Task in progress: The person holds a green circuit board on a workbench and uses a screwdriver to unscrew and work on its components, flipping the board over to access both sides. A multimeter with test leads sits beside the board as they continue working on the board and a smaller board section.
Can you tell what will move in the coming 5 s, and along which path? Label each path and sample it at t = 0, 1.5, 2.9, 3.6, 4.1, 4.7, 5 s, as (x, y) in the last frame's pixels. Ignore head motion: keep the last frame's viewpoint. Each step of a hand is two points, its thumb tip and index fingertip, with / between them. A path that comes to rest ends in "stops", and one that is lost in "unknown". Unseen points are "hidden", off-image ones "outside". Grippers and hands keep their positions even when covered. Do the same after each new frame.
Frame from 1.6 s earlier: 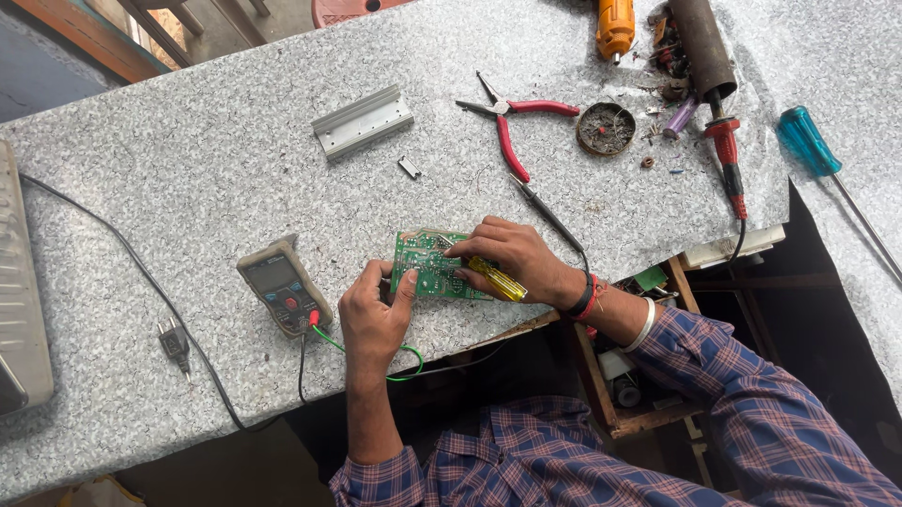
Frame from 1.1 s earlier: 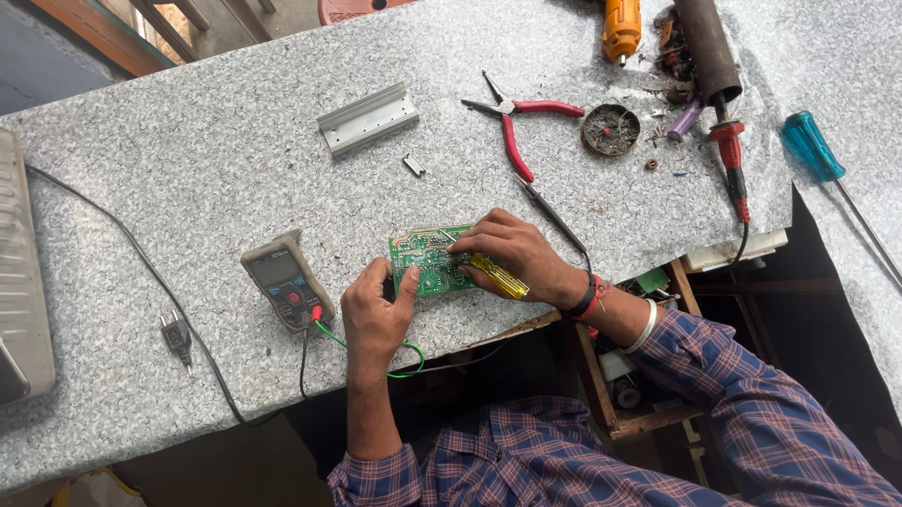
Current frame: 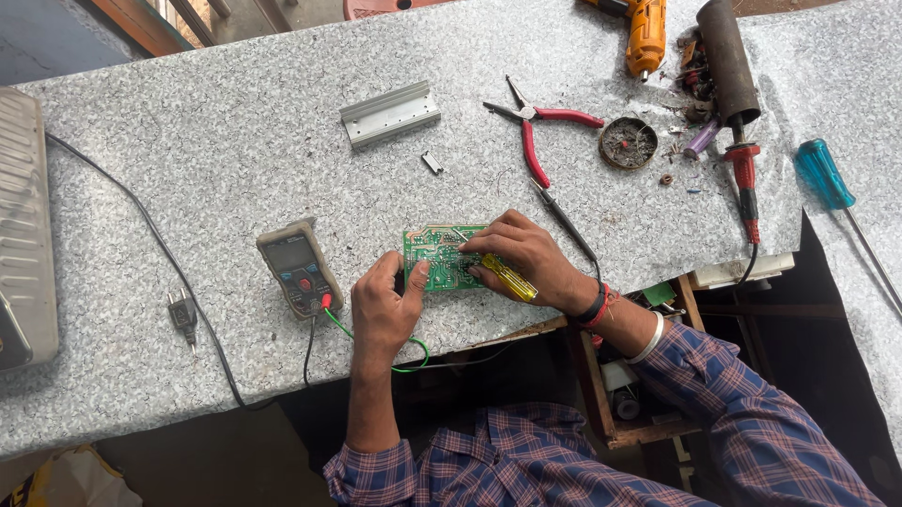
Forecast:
green and tan circuit board: (450, 258) (441, 248) (438, 248) (439, 249) (444, 248) (433, 246) (441, 249)
left hand: (427, 262)/(406, 281) (423, 260)/(401, 254) (427, 262)/(395, 238) (440, 277)/(377, 214) (445, 289)/(401, 216) (430, 288)/(384, 221) (439, 288)/(394, 219)

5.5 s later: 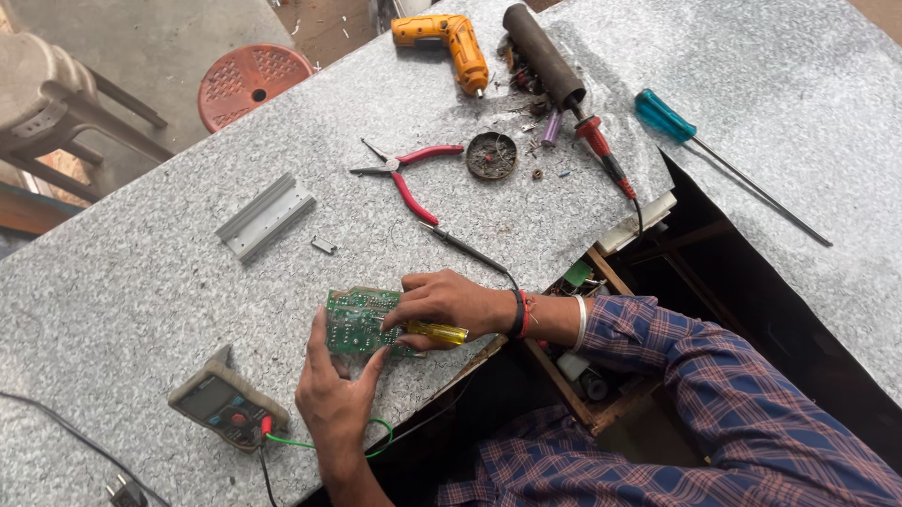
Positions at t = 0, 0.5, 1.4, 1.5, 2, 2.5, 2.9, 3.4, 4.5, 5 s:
small yellow-handled screwdriver: (426, 330) (428, 327) (429, 325) (424, 326) (422, 330) (422, 317) (420, 309) (420, 310) (421, 313) (424, 301)
left hand: (389, 351)/(317, 309) (393, 348)/(321, 307) (389, 341)/(319, 305) (385, 339)/(312, 305) (379, 339)/(309, 308) (343, 337)/(304, 321) (348, 343)/(309, 322) (353, 340)/(311, 322) (351, 341)/(315, 329) (365, 345)/(332, 337)
right hand: (403, 345)/(387, 328) (408, 345)/(388, 330) (408, 344)/(386, 328) (408, 345)/(382, 329) (408, 347)/(377, 330) (398, 333)/(369, 308) (399, 328)/(375, 299) (399, 329)/(375, 301) (402, 329)/(378, 308) (400, 311)/(379, 286)

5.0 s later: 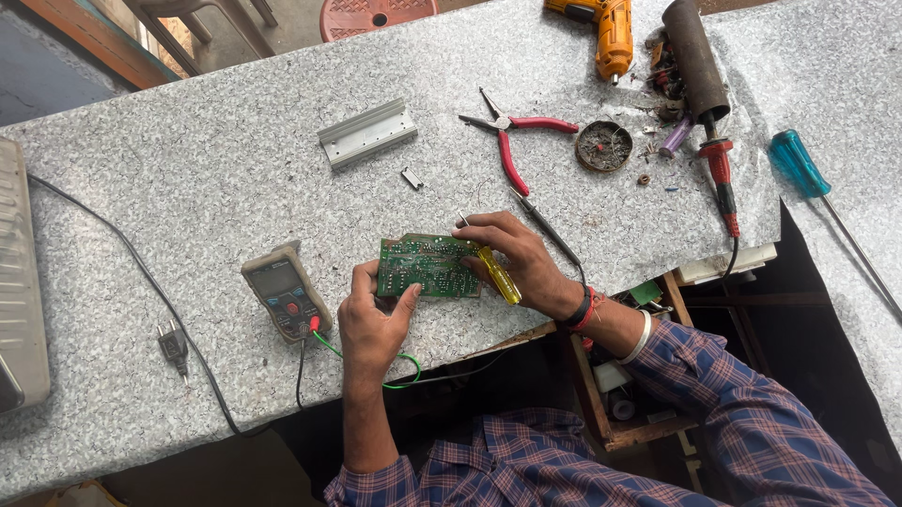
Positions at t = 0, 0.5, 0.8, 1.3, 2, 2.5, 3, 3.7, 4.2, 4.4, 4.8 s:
green and tan circuit board: (430, 266) (400, 252) (430, 256) (458, 258) (463, 259) (462, 259) (432, 259) (432, 251) (414, 247) (419, 250) (433, 260)
small yellow-handled screwdriver: (492, 263) (488, 280) (485, 281) (489, 301) (488, 310) (483, 309) (480, 304) (513, 298) (502, 269) (494, 268) (481, 276)
left hand: (419, 286)/(390, 267) (391, 273)/(357, 256) (418, 285)/(393, 286) (438, 313)/(422, 292) (436, 310)/(407, 271) (433, 314)/(438, 272) (429, 315)/(418, 288) (421, 300)/(422, 253) (413, 287)/(390, 266) (425, 291)/(396, 265) (420, 301)/(415, 279)
right hand: (464, 265)/(455, 234) (458, 289)/(445, 258) (456, 291)/(437, 259) (463, 300)/(444, 282) (462, 312)/(441, 297) (458, 314)/(441, 295) (459, 307)/(445, 283) (492, 316)/(444, 266) (468, 265)/(483, 247) (467, 277)/(465, 249) (463, 294)/(447, 263)

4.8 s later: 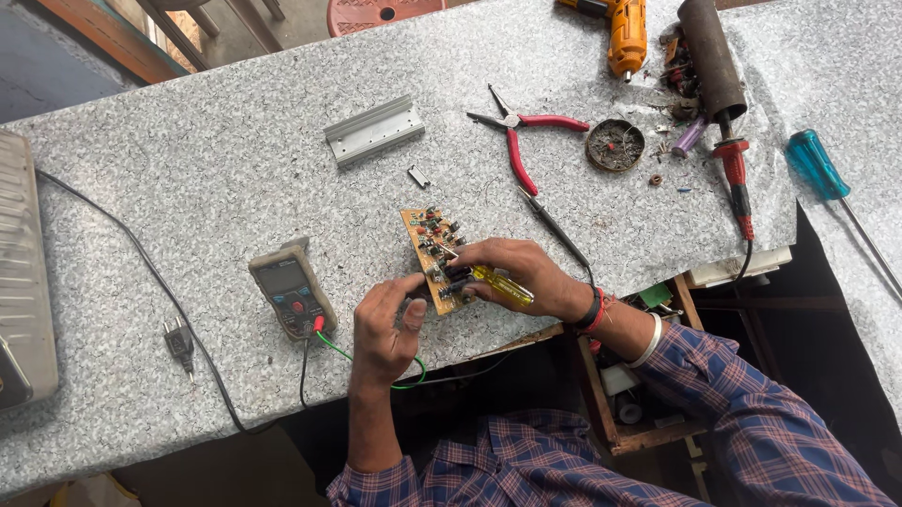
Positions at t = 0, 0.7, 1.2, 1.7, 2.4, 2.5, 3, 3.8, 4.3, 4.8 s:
small yellow-handled screwdriver: (488, 277) (489, 285) (490, 282) (491, 286) (488, 288) (488, 289) (488, 296) (488, 282) stops
left hand: (426, 302)/(421, 279) (443, 302)/(427, 290) (444, 307)/(430, 296) (442, 304)/(427, 295) (440, 302)/(426, 294) (439, 302)/(426, 293) (437, 301)/(426, 293) (431, 297)/(420, 276) (430, 299)/(419, 287) (432, 298)/(417, 291)
right hand: (469, 295)/(454, 263) (468, 300)/(456, 274) (467, 295)/(454, 274) (467, 298)/(458, 273) (471, 298)/(457, 278) (474, 300)/(458, 278) (477, 297)/(458, 285) (467, 291)/(458, 269) stops

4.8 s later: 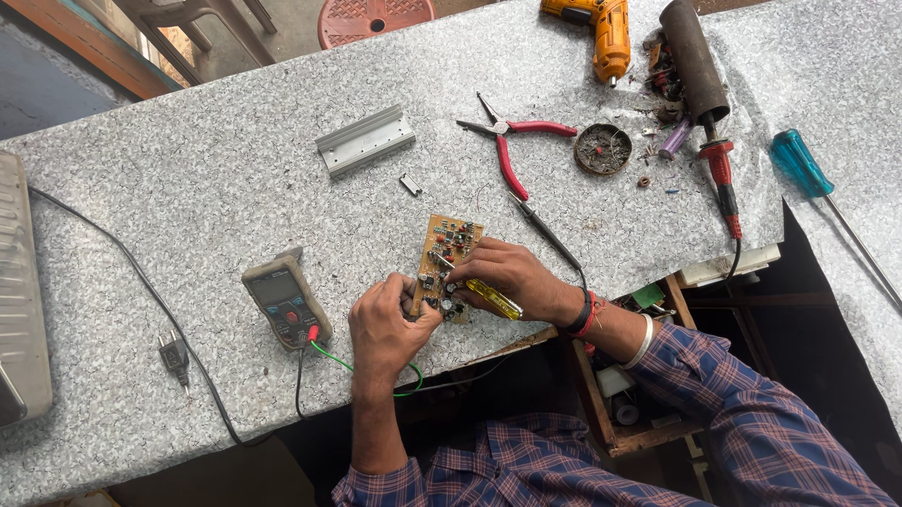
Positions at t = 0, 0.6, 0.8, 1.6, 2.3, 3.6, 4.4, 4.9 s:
green and tan circuit board: (448, 269) (447, 267) (448, 264) (447, 267) (424, 270) (418, 283) (425, 265) (429, 258)
left hand: (427, 304)/(412, 298) (426, 303)/(412, 265) (434, 310)/(421, 259) (455, 326)/(436, 268) (450, 318)/(428, 271) (434, 302)/(430, 277) (416, 291)/(416, 270) (450, 319)/(421, 274)
right hand: (461, 300)/(451, 280) (460, 295)/(453, 274) (459, 294)/(451, 272) (463, 293)/(452, 272) (461, 289)/(449, 272) (457, 308)/(444, 285) (458, 298)/(448, 271) (461, 322)/(438, 278)

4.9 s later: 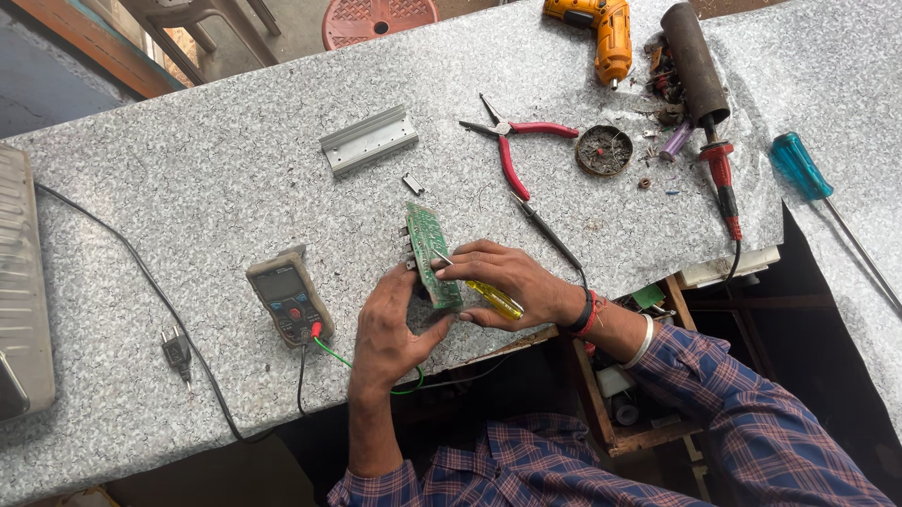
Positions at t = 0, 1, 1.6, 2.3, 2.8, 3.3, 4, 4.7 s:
small yellow-handled screwdriver: (482, 290) (484, 282) (486, 275) (485, 269) (481, 282) (484, 271) stops
left hand: (452, 318)/(423, 272) (411, 283)/(401, 261) (408, 283)/(402, 262) (425, 285)/(403, 245) (454, 311)/(404, 242) stops
right hand: (462, 321)/(440, 276) (466, 297)/(452, 270) (464, 285)/(450, 266) (469, 277)/(459, 254) (466, 292)/(452, 275) (472, 276)/(457, 263) stops

